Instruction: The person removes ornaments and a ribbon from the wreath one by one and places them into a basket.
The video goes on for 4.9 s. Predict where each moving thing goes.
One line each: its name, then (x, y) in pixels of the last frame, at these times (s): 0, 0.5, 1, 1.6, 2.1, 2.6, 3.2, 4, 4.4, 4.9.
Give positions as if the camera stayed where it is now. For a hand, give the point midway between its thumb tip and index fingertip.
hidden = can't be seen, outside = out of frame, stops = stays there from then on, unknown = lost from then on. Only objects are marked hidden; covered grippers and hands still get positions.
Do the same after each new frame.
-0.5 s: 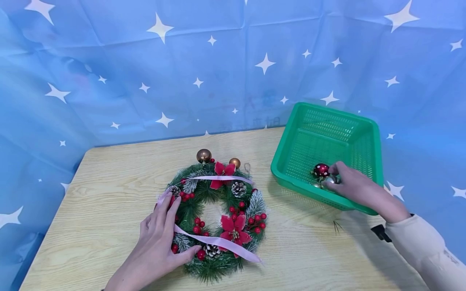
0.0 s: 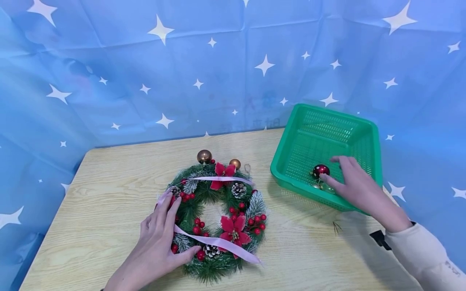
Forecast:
small orange-gold ball ornament: (235, 164) (235, 164) (235, 165) (239, 165) (241, 166) (241, 167) (247, 170) (249, 173) (255, 176) (257, 179)
shiny bronze ball ornament: (205, 157) (205, 157) (205, 157) (209, 156) (211, 156) (211, 156) (217, 157) (221, 158) (227, 159) (230, 159)
left hand: (196, 220) (196, 221) (196, 221) (196, 220) (196, 218) (193, 219) (188, 214) (192, 214) (193, 212) (188, 209)
right hand: (331, 168) (315, 164) (285, 183) (263, 208) (253, 215) (249, 217) (246, 222) stops

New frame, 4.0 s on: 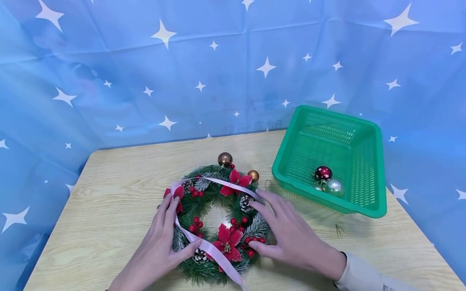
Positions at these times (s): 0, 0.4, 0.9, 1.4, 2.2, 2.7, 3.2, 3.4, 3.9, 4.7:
small orange-gold ball ornament: (253, 175) (259, 179) (260, 182) (262, 190) (265, 194) (267, 195) (268, 197) (269, 198) (270, 199) (270, 193)
shiny bronze ball ornament: (225, 160) (231, 161) (235, 161) (239, 165) (244, 166) (246, 166) stops
right hand: (254, 222) (254, 223) (252, 225) (244, 231) (260, 209) (268, 196) (270, 197) (271, 199) (272, 202) (273, 194)

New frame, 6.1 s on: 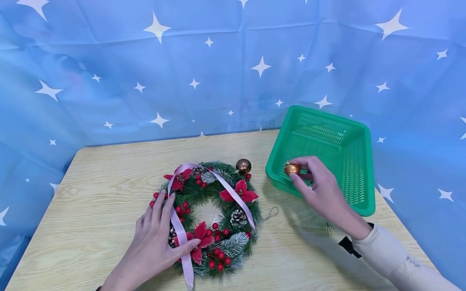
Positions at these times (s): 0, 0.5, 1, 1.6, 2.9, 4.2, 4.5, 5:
small orange-gold ball ornament: (293, 169) (300, 167) (303, 168) (306, 171) (309, 179) hidden (307, 181) (307, 181)
right hand: (296, 171) (304, 168) (306, 168) (308, 173) (312, 182) (286, 181) (270, 192) (252, 208)

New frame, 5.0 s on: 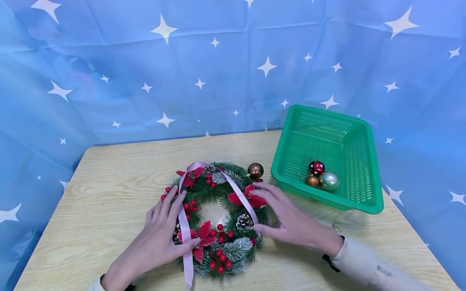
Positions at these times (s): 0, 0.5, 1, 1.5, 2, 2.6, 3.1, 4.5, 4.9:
shiny bronze ball ornament: (255, 171) (255, 171) (258, 174) (259, 176) (263, 180) (263, 182) (264, 188) (266, 194) (267, 194)
right hand: (257, 208) (250, 211) (247, 215) (250, 214) (251, 213) (246, 216) (242, 221) (269, 196) (269, 195)

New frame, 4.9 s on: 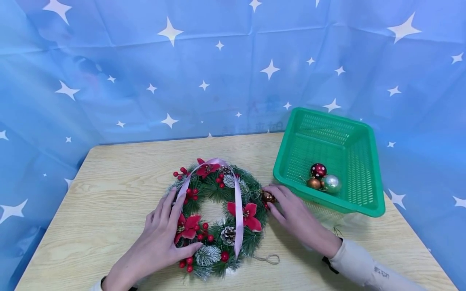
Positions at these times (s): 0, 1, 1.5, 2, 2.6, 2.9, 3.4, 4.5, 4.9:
shiny bronze ball ornament: (269, 196) (288, 180) (303, 168) (309, 162) (310, 167) (312, 172) (311, 176) (306, 175) (306, 175)
right hand: (271, 197) (292, 183) (309, 169) (314, 163) (312, 168) (312, 173) (314, 177) (316, 170) (307, 171)

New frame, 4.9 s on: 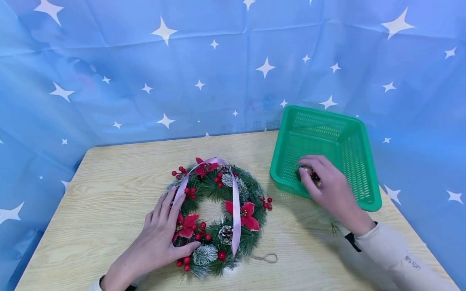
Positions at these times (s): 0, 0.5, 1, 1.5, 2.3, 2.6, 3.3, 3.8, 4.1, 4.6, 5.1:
left hand: (198, 217) (198, 217) (198, 215) (195, 212) (196, 218) (197, 217) (195, 214) (188, 211) (185, 212) (189, 211) (190, 206)
right hand: (304, 168) (269, 200) (254, 207) (251, 208) (249, 215) (254, 204) (248, 201) (247, 208) (248, 214) (255, 204) (256, 196)

